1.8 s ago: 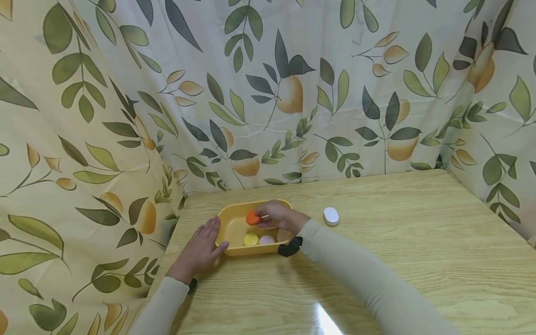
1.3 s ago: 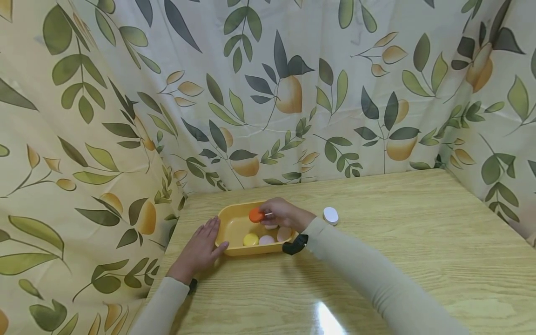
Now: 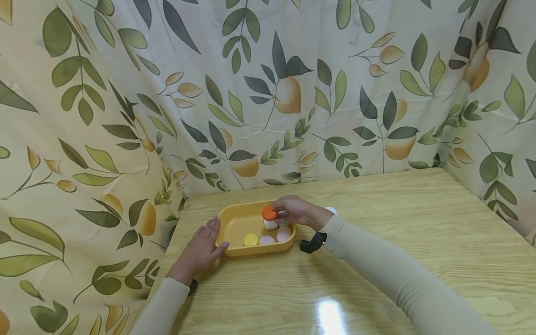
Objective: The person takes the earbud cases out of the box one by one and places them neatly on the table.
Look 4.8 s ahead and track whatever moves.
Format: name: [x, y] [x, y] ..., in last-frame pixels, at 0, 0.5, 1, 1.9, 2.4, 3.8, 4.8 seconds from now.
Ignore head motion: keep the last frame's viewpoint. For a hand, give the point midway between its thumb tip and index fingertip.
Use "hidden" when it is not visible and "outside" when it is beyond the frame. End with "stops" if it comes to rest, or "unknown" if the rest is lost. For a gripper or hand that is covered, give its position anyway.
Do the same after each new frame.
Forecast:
round orange earbud case: [270, 213] [275, 212] [282, 210] [295, 208] [305, 205] [328, 201] [340, 203]
right hand: [280, 208] [286, 205] [292, 204] [305, 202] [316, 199] [339, 196] [351, 198]

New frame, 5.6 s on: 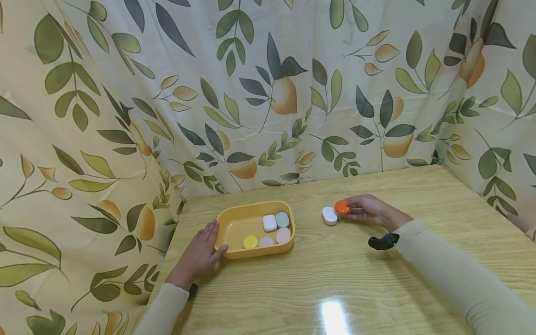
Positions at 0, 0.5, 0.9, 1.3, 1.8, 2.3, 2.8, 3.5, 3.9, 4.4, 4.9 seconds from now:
right hand: [354, 202] [356, 204] [357, 206] [355, 207] [356, 209] [358, 212] [360, 213] [358, 204] [348, 197] [332, 192] [317, 193]

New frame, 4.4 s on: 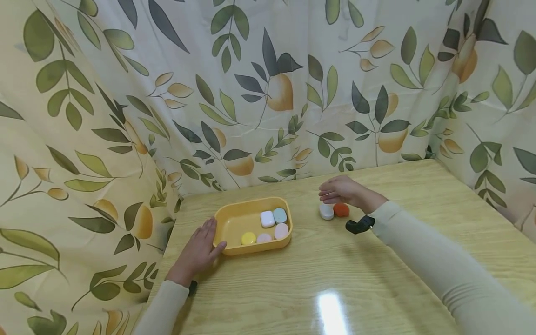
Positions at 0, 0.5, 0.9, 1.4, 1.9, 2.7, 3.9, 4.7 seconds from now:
square white earbud case: [267, 219] [267, 219] [267, 219] [267, 219] [267, 219] [267, 219] [263, 219] [254, 219]
right hand: [329, 188] [313, 189] [304, 191] [292, 191] [284, 195] [279, 204] [271, 211] [264, 218]

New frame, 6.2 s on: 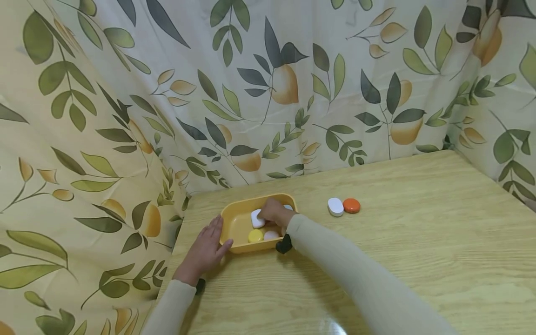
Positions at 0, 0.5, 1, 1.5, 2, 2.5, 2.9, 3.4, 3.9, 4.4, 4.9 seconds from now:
square white earbud case: [258, 219] [257, 219] [255, 219] [257, 219] [260, 217] [265, 216] [268, 216] [273, 212] [280, 208] [287, 206] [300, 204]
right hand: [272, 217] [269, 217] [265, 217] [267, 216] [269, 213] [273, 212] [277, 212] [283, 208] [290, 203] [297, 201] [310, 198]

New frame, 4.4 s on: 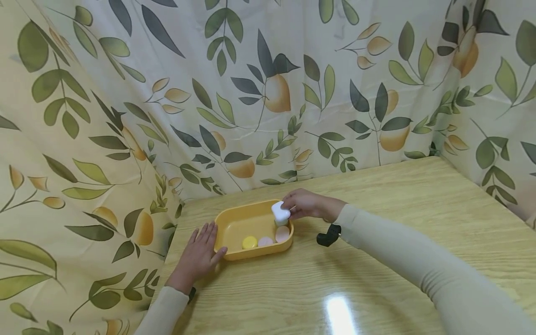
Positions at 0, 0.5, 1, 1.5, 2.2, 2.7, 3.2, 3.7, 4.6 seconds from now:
square white earbud case: [281, 211] [293, 209] [302, 207] [308, 205] [324, 202] [336, 201] [344, 202] [351, 201] [358, 204]
right hand: [291, 206] [303, 203] [312, 202] [319, 201] [334, 198] [345, 197] [354, 196] [360, 195] [367, 198]

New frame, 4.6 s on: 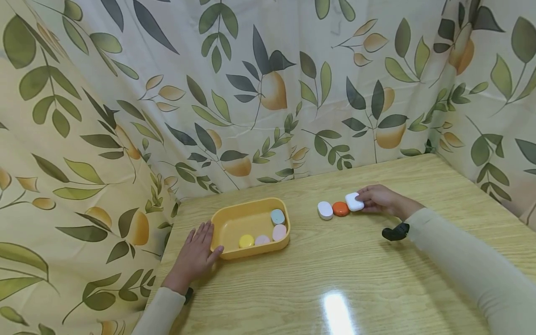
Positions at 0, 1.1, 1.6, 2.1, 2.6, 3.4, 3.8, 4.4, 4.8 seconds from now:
right hand: [364, 196] [365, 199] [366, 200] [366, 201] [366, 201] [362, 196] [346, 193] [325, 195] [308, 198]

